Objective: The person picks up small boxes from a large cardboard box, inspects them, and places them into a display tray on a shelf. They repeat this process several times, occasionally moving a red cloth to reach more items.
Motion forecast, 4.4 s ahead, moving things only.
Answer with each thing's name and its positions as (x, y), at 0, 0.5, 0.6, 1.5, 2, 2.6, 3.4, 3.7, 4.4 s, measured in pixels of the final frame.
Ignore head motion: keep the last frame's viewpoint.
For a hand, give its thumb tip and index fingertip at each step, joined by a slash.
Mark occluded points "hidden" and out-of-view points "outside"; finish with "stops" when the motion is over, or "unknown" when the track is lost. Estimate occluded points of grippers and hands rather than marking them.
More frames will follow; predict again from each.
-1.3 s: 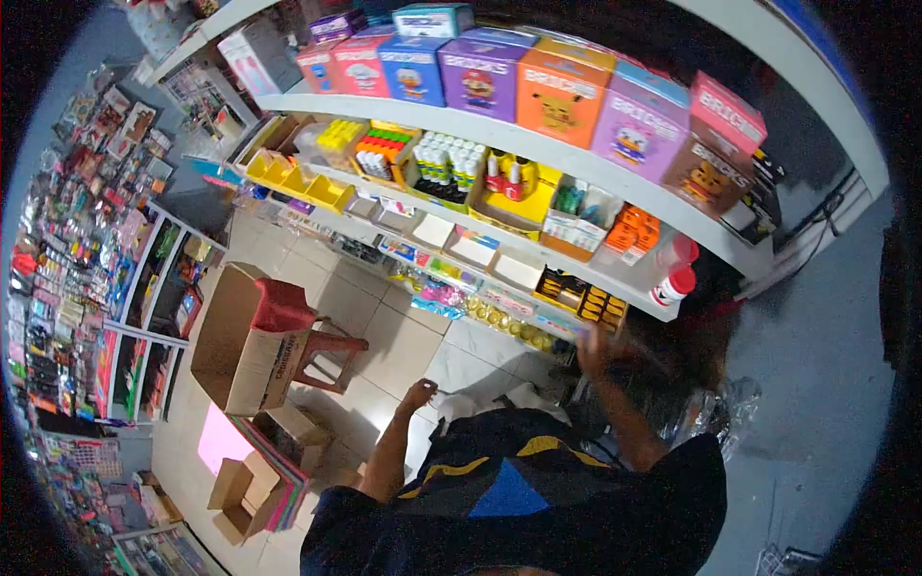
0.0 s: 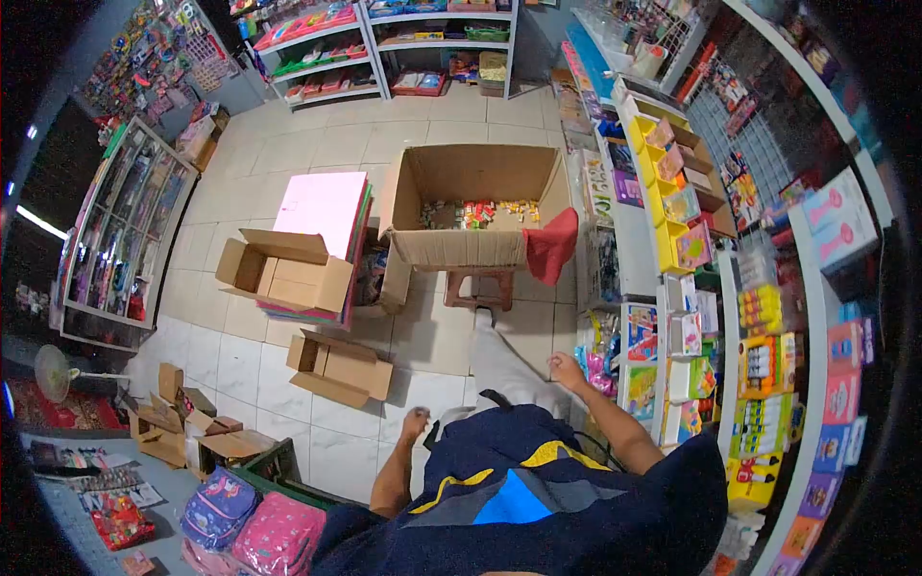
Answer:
small yellow and white boxes: hidden hidden hidden hidden (511, 200) (469, 141) (486, 164) (519, 193) (608, 293)
left hand: (427, 409)/(426, 407) (445, 216)/(441, 205) (449, 207)/(444, 205) (453, 204)/(449, 211) (452, 203)/(448, 209) (461, 147)/(464, 151) (471, 161)/(481, 165) (494, 178)/(500, 179) (598, 293)/(605, 289)
right hand: (550, 362)/(551, 359) (541, 212)/(541, 215) (538, 209)/(539, 210) (518, 215)/(526, 218) (511, 206)/(515, 192) (473, 145)/(476, 145) (494, 167)/(499, 159) (517, 199)/(526, 193) (604, 307)/(620, 299)

